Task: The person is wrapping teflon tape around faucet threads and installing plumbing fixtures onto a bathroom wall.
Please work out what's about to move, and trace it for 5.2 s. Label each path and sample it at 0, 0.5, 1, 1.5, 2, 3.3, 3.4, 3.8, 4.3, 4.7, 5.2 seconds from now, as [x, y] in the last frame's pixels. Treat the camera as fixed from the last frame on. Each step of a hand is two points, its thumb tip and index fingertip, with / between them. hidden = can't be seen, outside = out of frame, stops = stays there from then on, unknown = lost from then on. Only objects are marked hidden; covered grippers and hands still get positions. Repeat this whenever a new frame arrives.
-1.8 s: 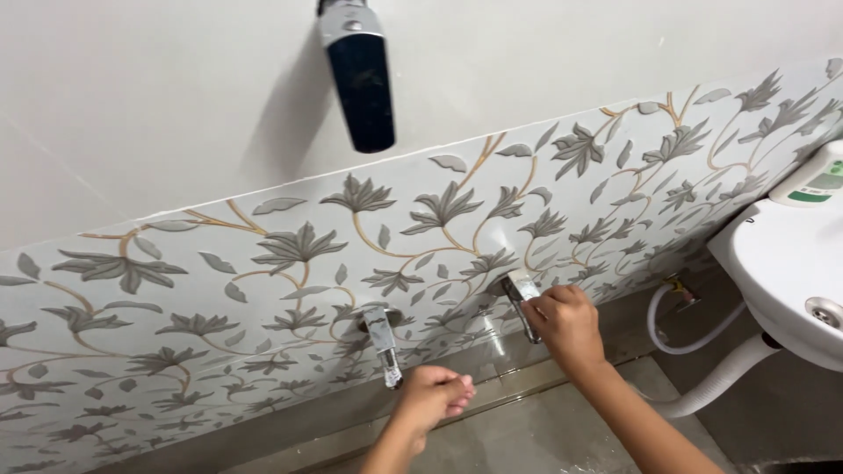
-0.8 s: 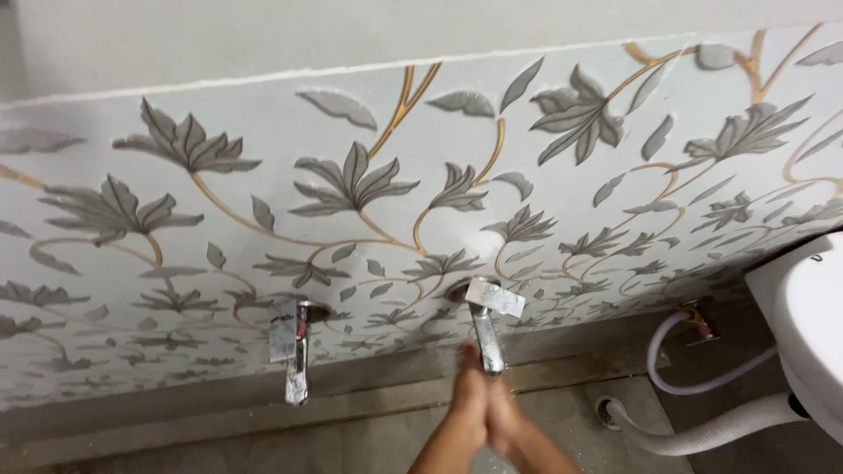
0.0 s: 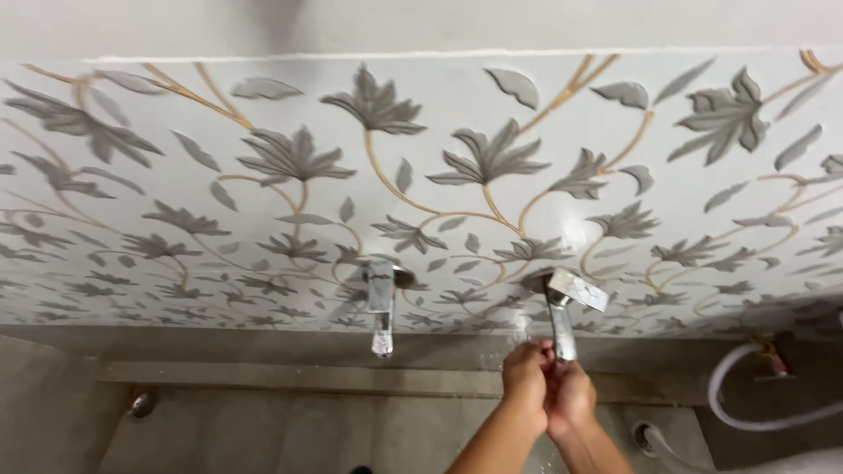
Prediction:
left hand: [538, 346]/[549, 348] [391, 278]/[403, 279] [368, 261]/[371, 289] [382, 308]/[379, 313] [372, 283]/[375, 299] [355, 304]/[370, 308] [350, 299]/[371, 309] [401, 271]/[385, 279] [393, 237]/[381, 240] [408, 247]/[403, 249] [353, 236]/[370, 250]
right hand: [558, 364]/[550, 356] [427, 269]/[409, 263] [526, 350]/[519, 351] [509, 339]/[501, 338] [519, 346]/[510, 343] [532, 339]/[530, 340] [528, 340]/[523, 345] [375, 265]/[362, 243] [540, 325]/[532, 318] [465, 296]/[457, 297] [518, 341]/[510, 335]

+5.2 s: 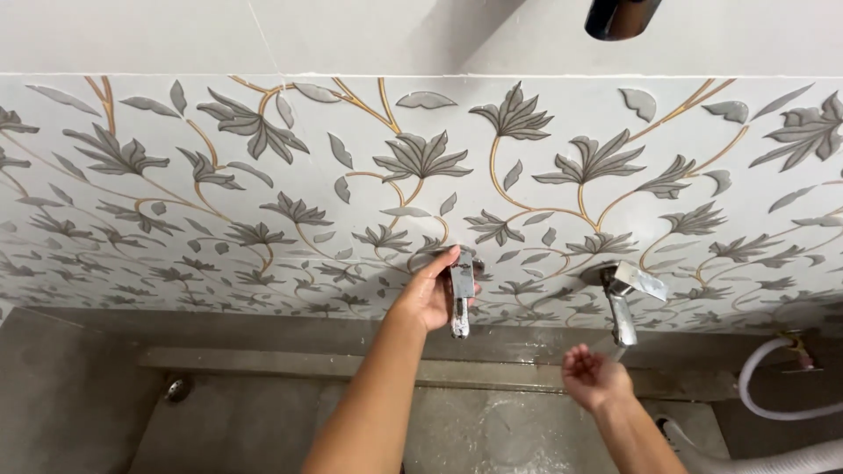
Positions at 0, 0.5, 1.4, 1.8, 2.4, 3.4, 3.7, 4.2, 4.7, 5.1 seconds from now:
left hand: [455, 249]/[463, 262] [451, 264]/[462, 269] [495, 316]/[486, 305] [489, 286]/[482, 310] [441, 291]/[448, 305] [495, 302]/[491, 314] [491, 285]/[487, 317] [465, 309]/[469, 316] [476, 289]/[470, 302] [478, 320]/[474, 324]
right hand: [592, 354]/[584, 348] [563, 315]/[544, 307] [581, 343]/[576, 345] [574, 331]/[563, 331] [579, 327]/[565, 327] [624, 328]/[622, 335] [558, 310]/[540, 314] [620, 345]/[615, 347] [534, 282]/[514, 266] [591, 349]/[589, 354]

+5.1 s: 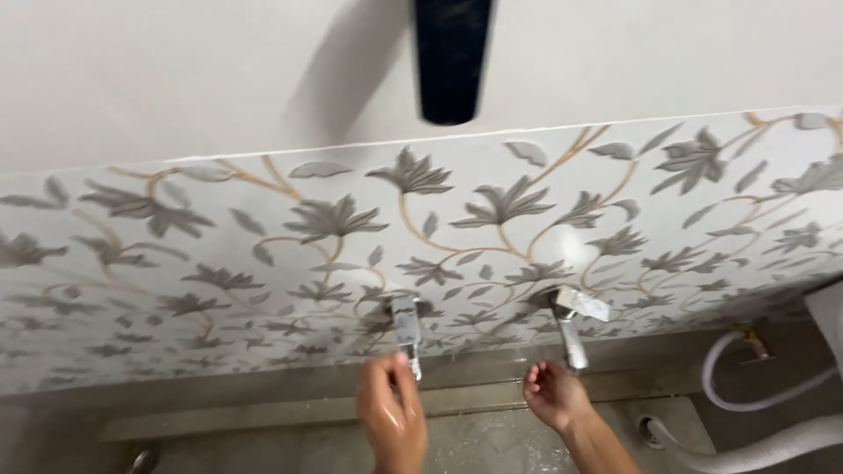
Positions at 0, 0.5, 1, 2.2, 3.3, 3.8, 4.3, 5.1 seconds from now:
chrome tap lever handle: [582, 304] [582, 304] [570, 303] [573, 355] [573, 355] [573, 355] hidden hidden
left hand: [406, 360]/[404, 363] [562, 378]/[569, 381] [552, 327]/[557, 339] [376, 365]/[382, 374] unknown
right hand: [545, 359]/[543, 365] [615, 329]/[596, 335] [568, 315]/[574, 300] [470, 392]/[467, 401] unknown

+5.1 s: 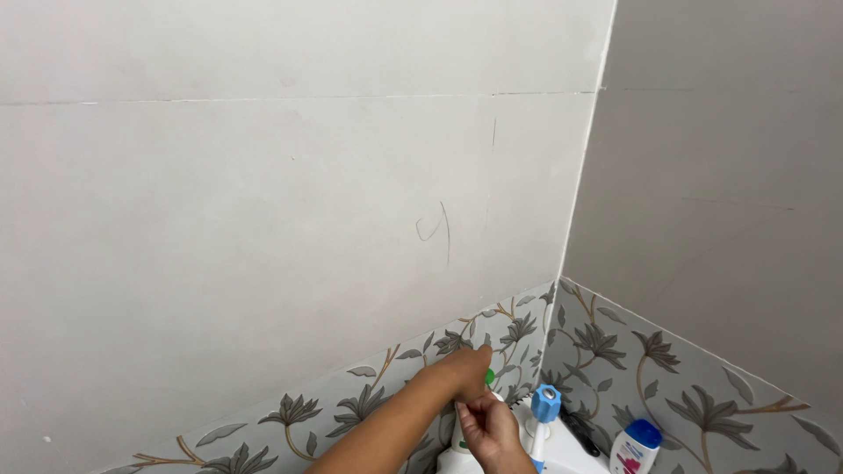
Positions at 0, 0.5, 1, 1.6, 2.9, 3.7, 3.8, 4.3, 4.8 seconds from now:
left hand: [478, 398]/[480, 360] [453, 400]/[441, 363] unknown
right hand: [476, 400]/[474, 379] [422, 413]/[415, 395] unknown

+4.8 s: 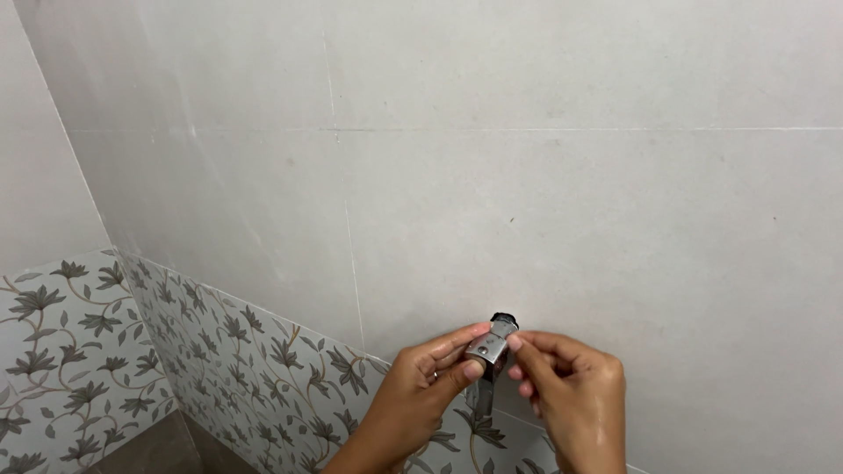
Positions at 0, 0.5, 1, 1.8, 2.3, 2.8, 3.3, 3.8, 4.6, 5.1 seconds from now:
left hand: [482, 364]/[489, 327] [486, 359]/[490, 325] [516, 335]/[506, 338] [512, 309]/[509, 332] [512, 308]/[500, 326] [490, 298]/[496, 318] [476, 337]/[496, 301] [484, 336]/[506, 304] [481, 357]/[504, 297] [495, 333]/[495, 297]
right hand: [512, 335]/[511, 336] [519, 341]/[516, 335] [527, 356]/[523, 320] [537, 322]/[533, 315] [523, 320]/[525, 326] [486, 303]/[500, 319] [472, 361]/[487, 303] [501, 363]/[516, 324] [483, 332]/[495, 306] [505, 321]/[507, 291]

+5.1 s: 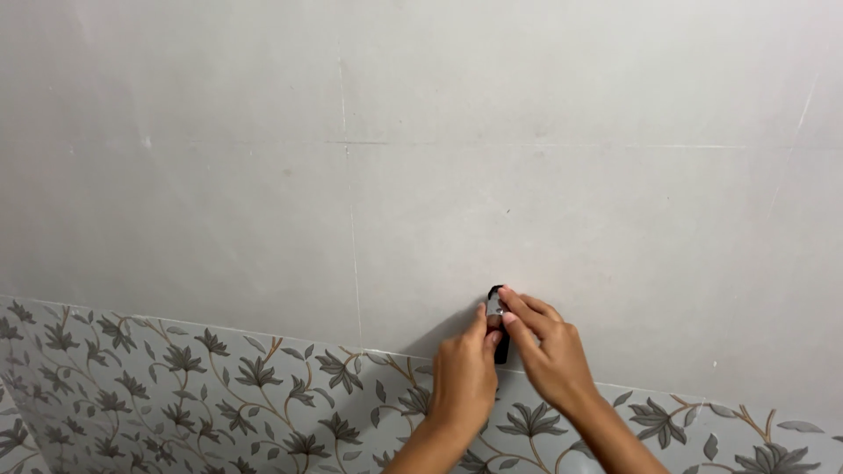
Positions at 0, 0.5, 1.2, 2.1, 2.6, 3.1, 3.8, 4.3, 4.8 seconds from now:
left hand: [500, 335]/[489, 304] [488, 335]/[486, 308] [493, 313]/[495, 299] [505, 324]/[491, 301] [497, 316]/[491, 294] [477, 300]/[479, 291] [492, 293]/[511, 305] [528, 297]/[546, 306] [522, 307]/[532, 307]
right hand: [510, 322]/[502, 296] [497, 327]/[504, 308] [512, 308]/[510, 297] [510, 310]/[510, 309] [508, 311]/[503, 301] [507, 310]/[501, 300] [514, 277]/[514, 286] [548, 294]/[550, 297] [518, 288]/[510, 287]

